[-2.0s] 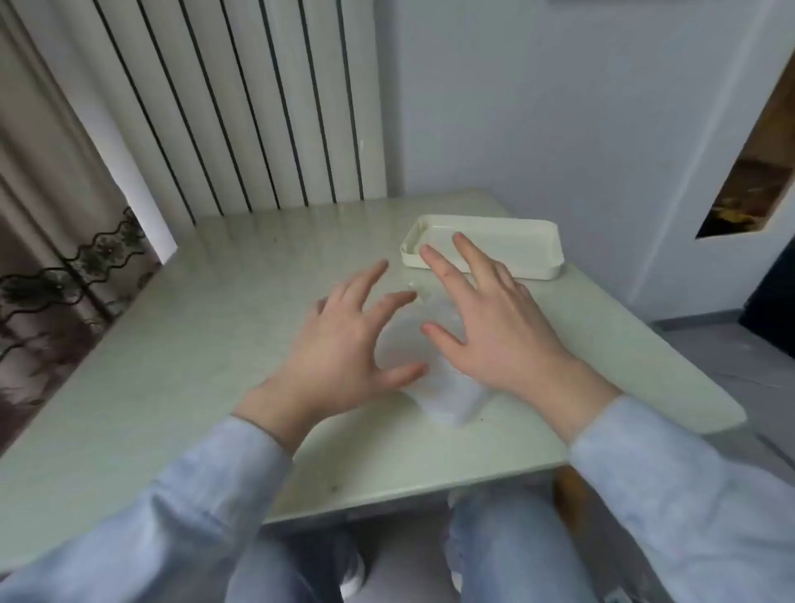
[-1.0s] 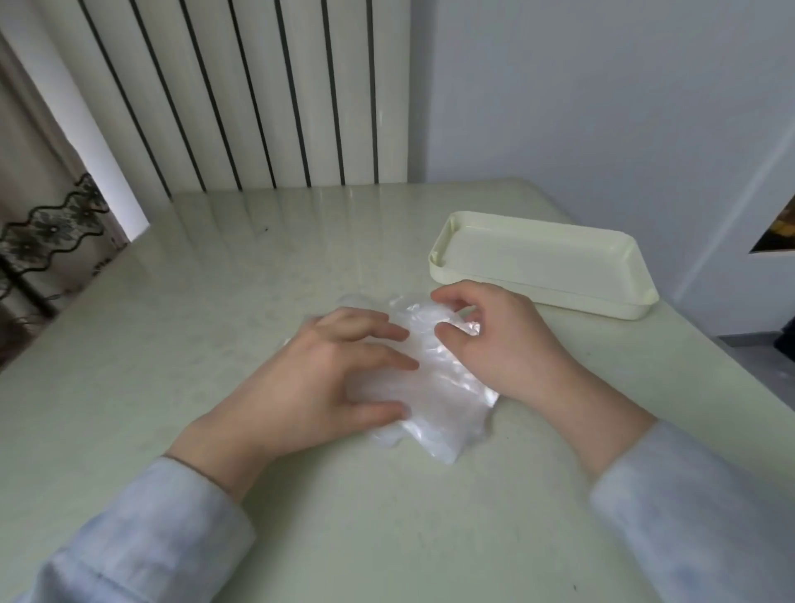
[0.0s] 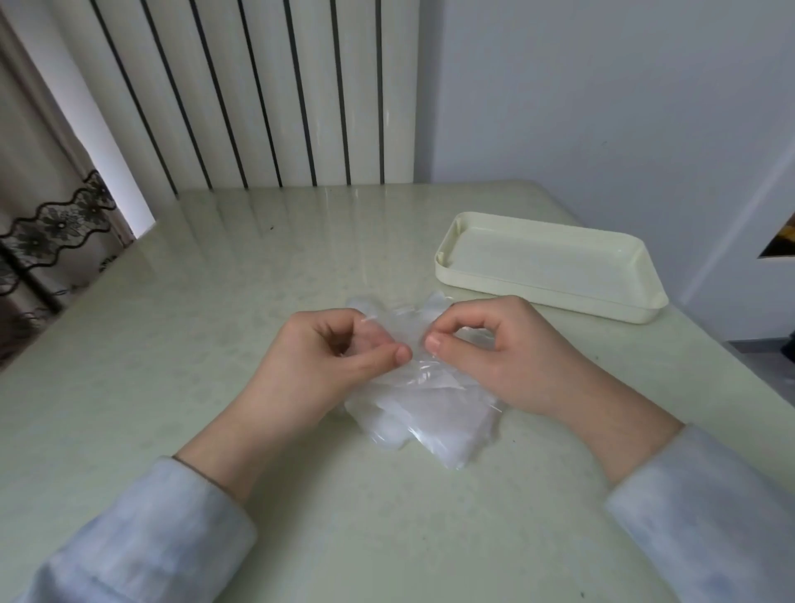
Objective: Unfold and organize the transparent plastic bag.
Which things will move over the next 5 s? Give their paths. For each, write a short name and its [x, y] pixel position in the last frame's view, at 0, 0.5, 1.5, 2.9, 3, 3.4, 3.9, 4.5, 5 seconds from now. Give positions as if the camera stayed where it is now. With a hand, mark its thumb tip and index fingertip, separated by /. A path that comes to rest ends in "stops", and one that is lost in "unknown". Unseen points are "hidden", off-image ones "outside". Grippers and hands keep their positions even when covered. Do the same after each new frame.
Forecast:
transparent plastic glove: [407, 351] [341, 331] [383, 349] [361, 322] [360, 319] [339, 320] [382, 323] [383, 339] [391, 332]
transparent plastic glove: hidden hidden hidden hidden hidden hidden [424, 379] [423, 437] [423, 437]
left hand: [411, 343]/[391, 357] [318, 269]/[343, 275] [375, 300]/[404, 304] [344, 280]/[352, 271] [338, 277]/[349, 270] [313, 273]/[333, 279] [377, 302]/[392, 319] [365, 299]/[395, 311] [380, 304]/[395, 330]
right hand: [426, 339]/[423, 350] [424, 373]/[416, 312] [397, 329]/[414, 330] [431, 431]/[419, 390] [426, 403]/[425, 391] [440, 323]/[414, 316] [414, 353]/[417, 344] [418, 330]/[416, 279] [419, 312]/[428, 267]

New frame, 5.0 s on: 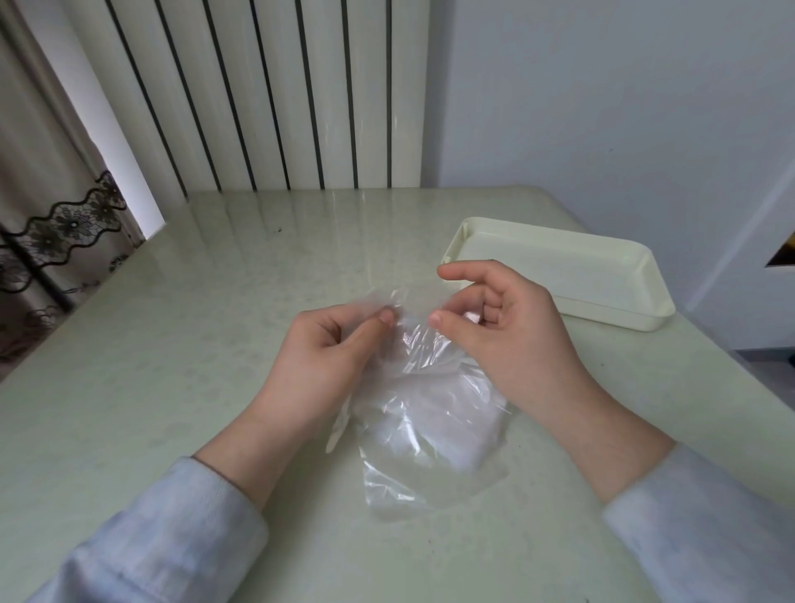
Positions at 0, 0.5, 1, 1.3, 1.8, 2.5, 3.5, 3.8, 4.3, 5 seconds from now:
transparent plastic glove: [400, 336] [394, 324] [367, 304] [373, 307] [379, 341] [357, 327] [364, 337] [367, 341] [360, 329] [388, 365]
transparent plastic glove: [429, 441] [429, 441] [429, 441] [422, 391] [441, 361] [414, 325] [420, 348] [438, 343] [454, 350] [425, 434]
left hand: [389, 308]/[403, 334] [387, 306]/[407, 322] [350, 288]/[358, 308] [354, 292]/[370, 308] [403, 309]/[410, 324] [366, 316]/[379, 295] [376, 335]/[391, 314] [380, 305]/[393, 321] [364, 288]/[377, 311] [395, 303]/[428, 323]
right hand: [427, 316]/[437, 272] [431, 321]/[440, 258] [433, 440]/[417, 393] [423, 377]/[430, 376] [431, 336]/[434, 345] [408, 383]/[443, 220] [433, 320]/[415, 284] [470, 272]/[452, 277] [484, 258]/[470, 268] [428, 291]/[420, 298]

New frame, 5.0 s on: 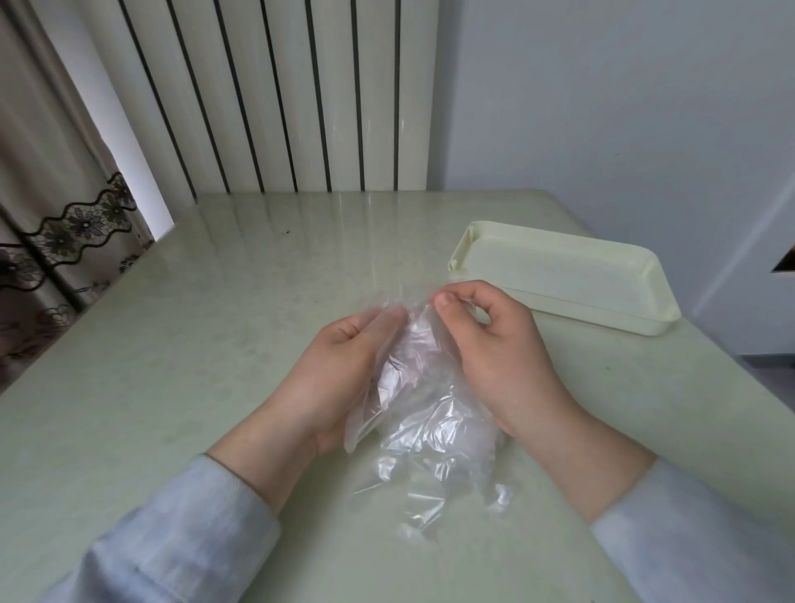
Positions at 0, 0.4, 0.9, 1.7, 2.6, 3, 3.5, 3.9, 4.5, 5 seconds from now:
transparent plastic glove: [397, 367] [414, 377] [411, 310] [336, 353] [329, 359] [334, 362] [340, 366] [355, 375] [349, 377] [363, 394]
transparent plastic glove: hidden hidden hidden [454, 377] [450, 363] [439, 374] [457, 347] [490, 383] [431, 413] [426, 411]
left hand: [405, 306]/[437, 326] [406, 322]/[413, 319] [373, 241]/[387, 243] [322, 299]/[325, 316] [314, 296]/[314, 310] [318, 301]/[320, 310] [324, 304]/[323, 311] [344, 308]/[349, 320] [374, 325]/[388, 340] [358, 301]/[391, 349]
right hand: [437, 294]/[429, 301] [427, 284]/[468, 244] [435, 251]/[448, 259] [432, 313]/[430, 320] [449, 320]/[440, 299] [464, 371]/[420, 352] [455, 282]/[452, 276] [449, 287]/[455, 289] [411, 307]/[427, 340] [401, 311]/[415, 333]

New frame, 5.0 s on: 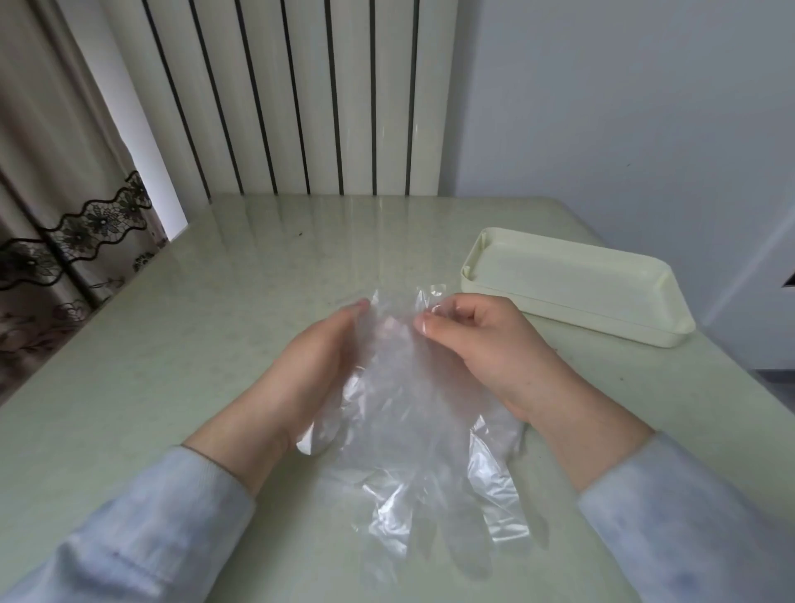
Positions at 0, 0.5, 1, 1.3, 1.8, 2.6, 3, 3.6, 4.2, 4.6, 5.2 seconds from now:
transparent plastic glove: [379, 398] [380, 394] [375, 383] [376, 399] [394, 403] [406, 398] [406, 388] [415, 383] [349, 348] stops
transparent plastic glove: [441, 416] [442, 394] [493, 407] [443, 424] [443, 422] hidden hidden hidden hidden hidden hidden
left hand: [375, 305]/[409, 353] [371, 304]/[363, 348] [359, 302]/[357, 336] [373, 322]/[366, 355] [373, 307]/[356, 345] [379, 310]/[387, 345] [378, 309]/[383, 324] [409, 340]/[412, 343] [335, 286]/[336, 288] [340, 291]/[343, 290] [342, 288]/[344, 289]
right hand: [417, 316]/[431, 338] [445, 289]/[433, 295] [435, 322]/[443, 320] [416, 306]/[425, 329] [405, 303]/[421, 306] [410, 304]/[443, 266] [426, 345]/[417, 284] [435, 310]/[451, 224] [437, 377]/[437, 329] [452, 340]/[454, 346] [492, 342]/[451, 331]

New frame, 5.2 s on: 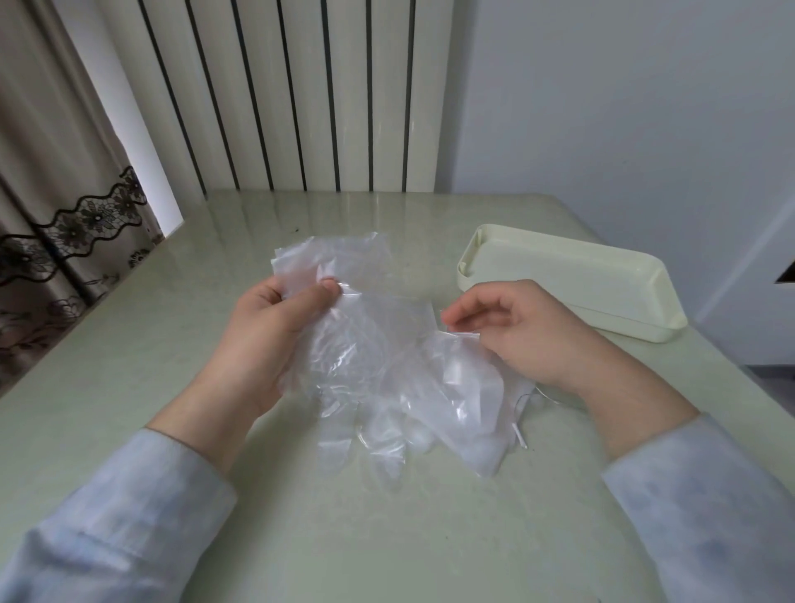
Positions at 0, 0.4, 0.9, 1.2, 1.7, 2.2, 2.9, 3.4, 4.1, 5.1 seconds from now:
transparent plastic glove: [348, 346] [351, 348] [353, 350] [363, 357] [369, 371] [370, 375] [381, 388] [396, 385] [400, 387] [393, 386]
transparent plastic glove: [462, 379] [460, 395] [458, 379] [465, 370] [470, 403] [472, 412] [436, 405] [436, 409] hidden hidden
left hand: [338, 284]/[340, 285] [338, 286]/[341, 286] [342, 291]/[347, 293] [354, 297]/[359, 300] [365, 306]/[370, 305] [370, 312]/[374, 316] [382, 317]/[393, 313] [360, 297]/[370, 327] [370, 294]/[366, 336] [358, 288]/[365, 332]
right hand: [488, 337]/[446, 326] [485, 387]/[424, 367] [455, 314]/[444, 321] [460, 287]/[455, 285] [420, 297]/[429, 303] [444, 342]/[429, 308] [413, 303]/[415, 296] [430, 276]/[422, 313] [438, 279]/[421, 268] [434, 267]/[422, 303]

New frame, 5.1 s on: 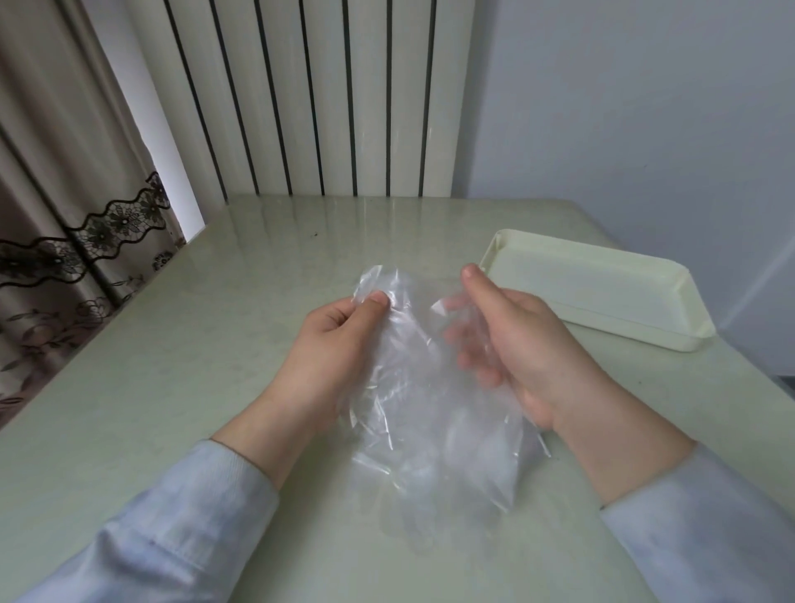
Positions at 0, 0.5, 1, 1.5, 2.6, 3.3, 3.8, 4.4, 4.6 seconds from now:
transparent plastic glove: [416, 392] [409, 391] [421, 397] [428, 397] [415, 395] [386, 377] [317, 293] [346, 307] [343, 307]
transparent plastic glove: hidden hidden hidden hidden hidden hidden [441, 388] [451, 408] [452, 403]
left hand: [382, 293]/[388, 336] [394, 287]/[395, 318] [387, 291]/[410, 331] [424, 331]/[431, 336] [402, 347]/[397, 334] [382, 313]/[386, 319] [281, 256]/[282, 269] [314, 302]/[308, 312] [312, 301]/[305, 314]
right hand: [459, 272]/[446, 309] [443, 314]/[428, 305] [423, 293]/[422, 305] [433, 281]/[451, 277] [434, 340]/[429, 333] [427, 331]/[430, 333] [451, 390]/[436, 367] [439, 331]/[432, 340] [451, 302]/[438, 311]

